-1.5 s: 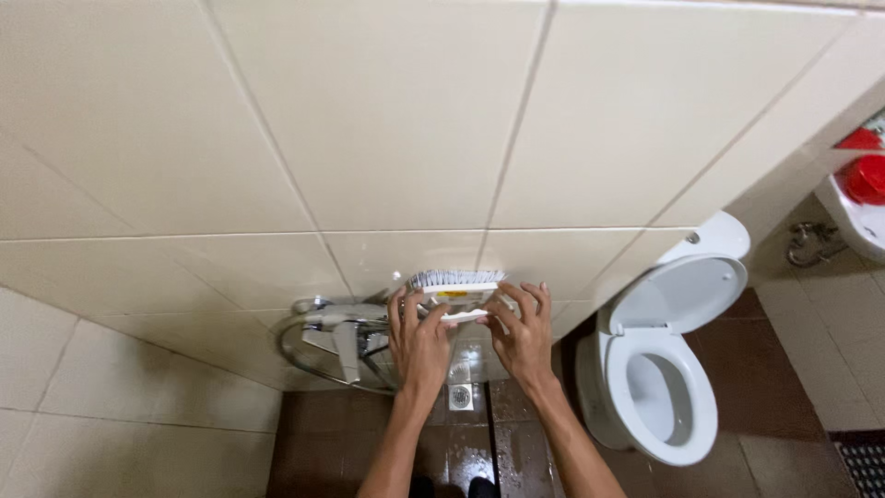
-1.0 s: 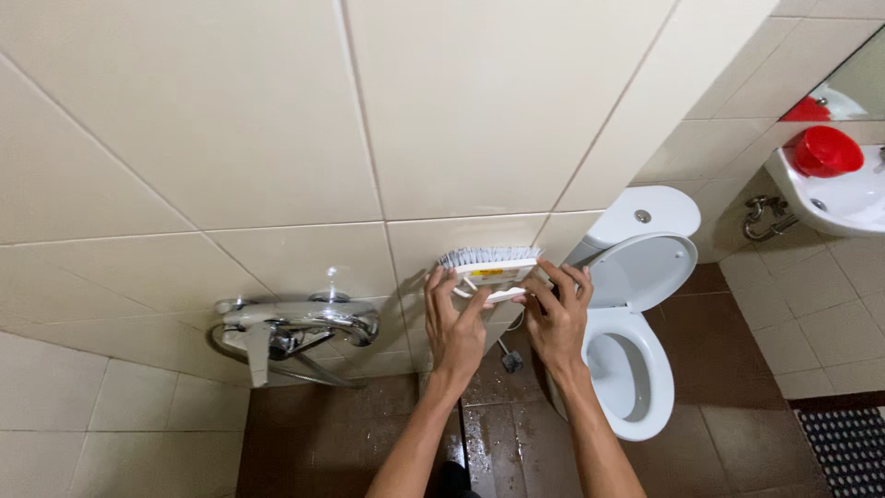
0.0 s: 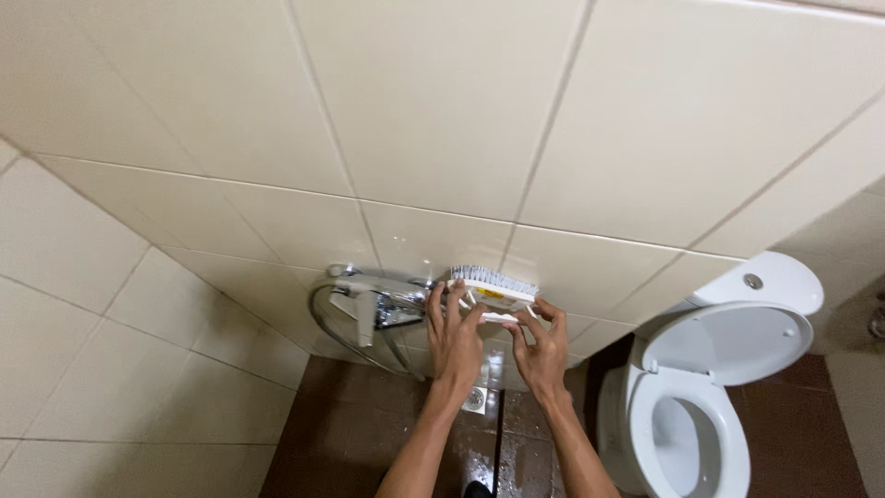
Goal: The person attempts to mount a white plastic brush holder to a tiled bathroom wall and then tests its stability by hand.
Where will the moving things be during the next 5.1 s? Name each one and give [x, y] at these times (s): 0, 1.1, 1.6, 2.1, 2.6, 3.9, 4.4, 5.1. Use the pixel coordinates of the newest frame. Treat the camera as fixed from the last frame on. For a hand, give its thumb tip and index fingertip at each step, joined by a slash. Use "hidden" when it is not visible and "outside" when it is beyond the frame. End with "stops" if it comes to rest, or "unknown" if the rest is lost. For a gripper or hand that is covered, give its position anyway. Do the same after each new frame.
white scrub brush: [494, 292] [421, 277] [471, 293] [545, 315] [587, 324] [606, 305] [593, 308] [532, 323]
left hand: [468, 331]/[482, 309] [402, 313]/[406, 298] [455, 327]/[459, 314] [531, 349]/[532, 333] [573, 359]/[573, 341] [585, 340]/[590, 325] [568, 341]/[574, 326] [509, 354]/[517, 337]
right hand: [507, 328]/[516, 314] [441, 309]/[440, 296] [497, 328]/[496, 313] [568, 347]/[573, 334] [612, 359]/[616, 344] [631, 335]/[638, 323] [626, 344]/[630, 327] [554, 348]/[559, 338]

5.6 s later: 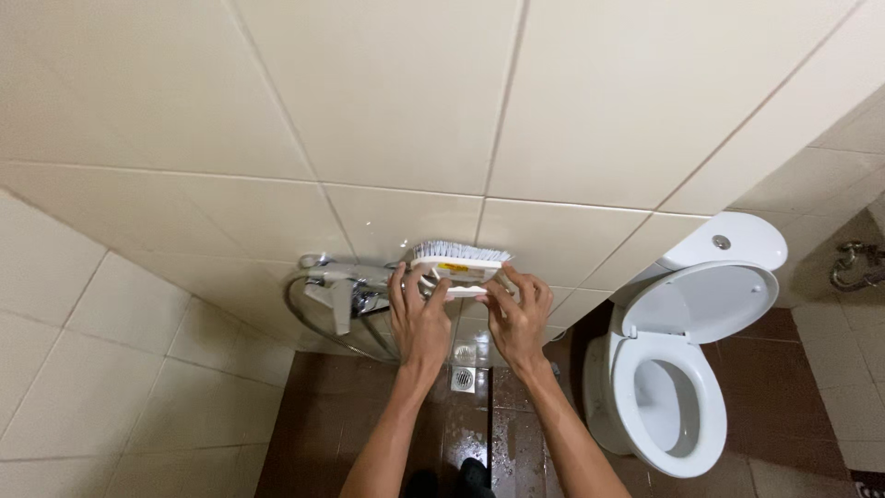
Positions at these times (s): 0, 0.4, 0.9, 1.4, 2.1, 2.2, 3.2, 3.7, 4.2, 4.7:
white scrub brush: [458, 267] [436, 267] [481, 277] [583, 293] [557, 300] [539, 299] [459, 291] [462, 298] [509, 299] [583, 299]
left hand: [438, 305]/[446, 287] [409, 307]/[420, 285] [459, 315]/[466, 300] [559, 329]/[568, 318] [531, 332]/[542, 316] [515, 332]/[525, 318] [440, 322]/[445, 310] [439, 331]/[450, 319] [484, 332]/[496, 318] [562, 330]/[574, 320]
right hand: [481, 299]/[487, 284] [451, 297]/[453, 283] [504, 304]/[503, 292] [613, 325]/[617, 311] [586, 329]/[585, 313] [565, 327]/[568, 313] [483, 323]/[480, 309] [483, 328]/[487, 319] [534, 327]/[534, 316] [610, 327]/[612, 315]

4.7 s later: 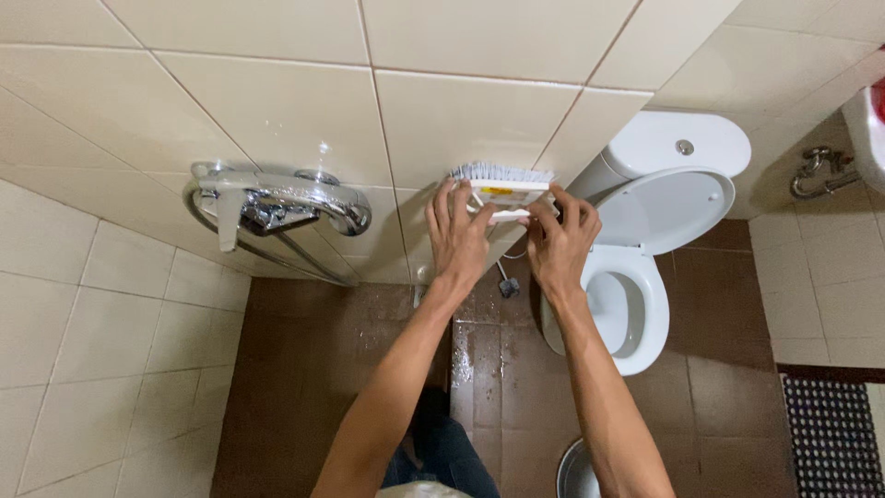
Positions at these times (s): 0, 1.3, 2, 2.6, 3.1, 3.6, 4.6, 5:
white scrub brush: [503, 190] [382, 202] [490, 224] [432, 232] [402, 232] [430, 227] [420, 238] [412, 235]
left hand: [478, 226]/[492, 214] [364, 237]/[370, 225] [460, 252]/[474, 237] [408, 259]/[416, 244] [375, 264]/[382, 247] [411, 261]/[419, 244] [397, 269]/[405, 248] [389, 265]/[400, 249]
right hand: [528, 223]/[531, 209] [407, 233]/[410, 220] [515, 249]/[513, 233] [464, 258]/[456, 245] [425, 260]/[424, 249] [458, 257]/[454, 243] [450, 263]/[439, 251] [427, 255]/[434, 233]

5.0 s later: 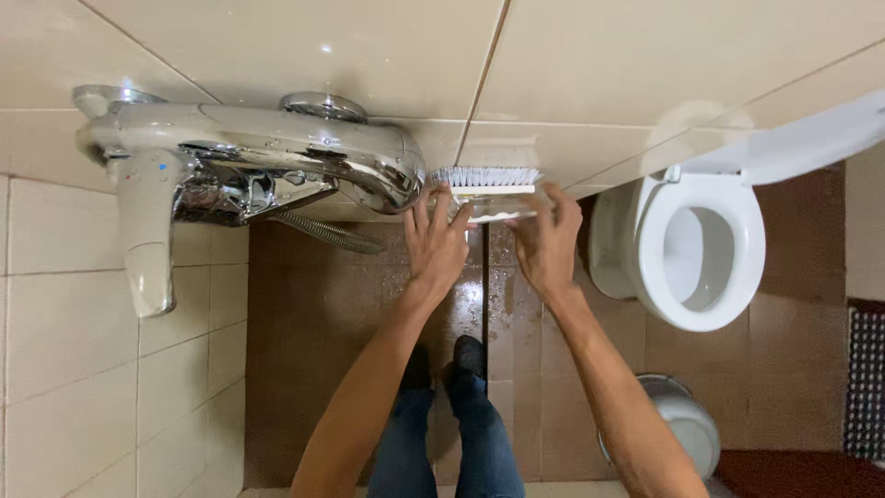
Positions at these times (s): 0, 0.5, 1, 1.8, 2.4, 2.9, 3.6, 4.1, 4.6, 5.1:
white scrub brush: [487, 192] [490, 192] [503, 193] [501, 191] [499, 189] [504, 184] [503, 200] [506, 212] [597, 219] [658, 233]
left hand: [451, 229]/[466, 208] [470, 227]/[471, 203] [465, 222]/[443, 191] [459, 225]/[447, 208] [463, 220]/[441, 193] [464, 220]/[446, 195] [473, 237]/[448, 217] [469, 241]/[452, 229] [549, 251]/[535, 230] [618, 265]/[609, 256]
right hand: [512, 222]/[527, 194] [534, 205]/[529, 197] [549, 209]/[551, 195] [550, 216]/[560, 207] [552, 217]/[555, 204] [565, 212]/[563, 203] [555, 217]/[559, 205] [552, 231]/[549, 227] [657, 249]/[652, 242] [712, 258]/[704, 245]

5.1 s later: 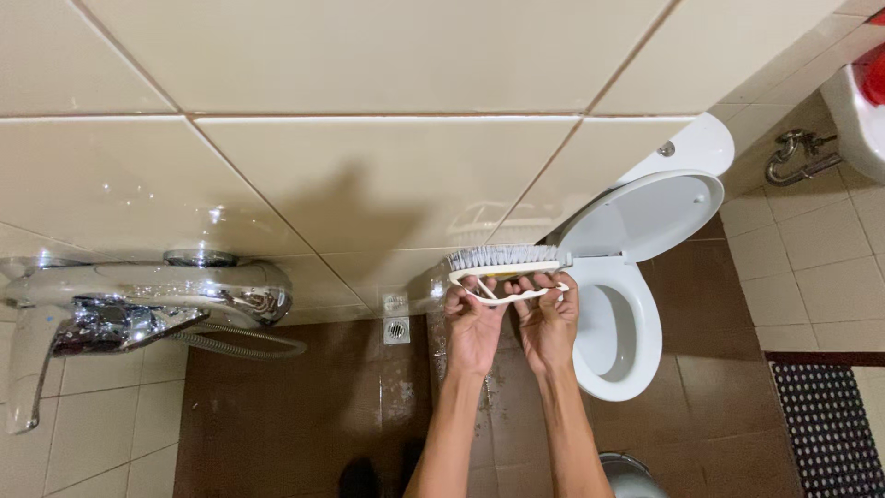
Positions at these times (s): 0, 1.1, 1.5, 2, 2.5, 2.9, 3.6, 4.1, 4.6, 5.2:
white scrub brush: [506, 270] [352, 280] [399, 271] [506, 265] [487, 271] [398, 272] [345, 278] [379, 276] [463, 284] [473, 286]
left hand: [472, 300]/[465, 294] [322, 309]/[306, 305] [358, 305]/[347, 306] [471, 297]/[453, 275] [457, 298]/[446, 280] [367, 297]/[355, 283] [306, 299]/[295, 297] [353, 302]/[335, 296] [423, 309]/[409, 303] [435, 317]/[422, 303]
right hand: [557, 286]/[552, 277] [394, 290]/[390, 285] [456, 293]/[453, 280] [562, 284]/[563, 271] [534, 283]/[533, 277] [445, 284]/[443, 276] [380, 290]/[380, 283] [423, 288]/[421, 288] [515, 301]/[507, 299] [528, 303]/[520, 296]

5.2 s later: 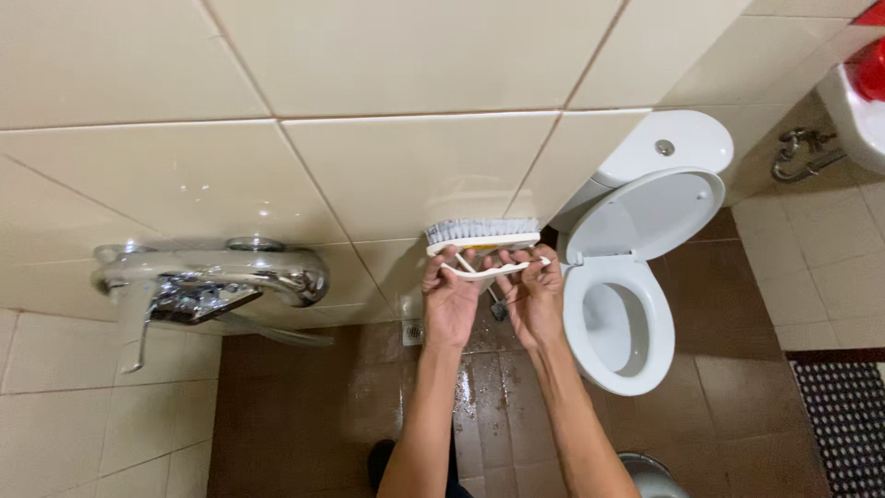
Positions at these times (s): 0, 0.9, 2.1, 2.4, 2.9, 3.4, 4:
white scrub brush: [484, 245] [368, 262] [396, 260] [348, 274] [347, 278] [419, 271] [480, 258]
left hand: [449, 274]/[436, 262] [329, 294]/[318, 284] [362, 287]/[355, 276] [320, 298]/[309, 288] [315, 298]/[306, 292] [389, 302]/[380, 292] [451, 282]/[442, 273]
right hand: [537, 259]/[530, 254] [417, 276]/[412, 268] [443, 272]/[442, 261] [390, 284]/[390, 275] [378, 287]/[376, 279] [464, 284]/[461, 278] [525, 267]/[525, 262]

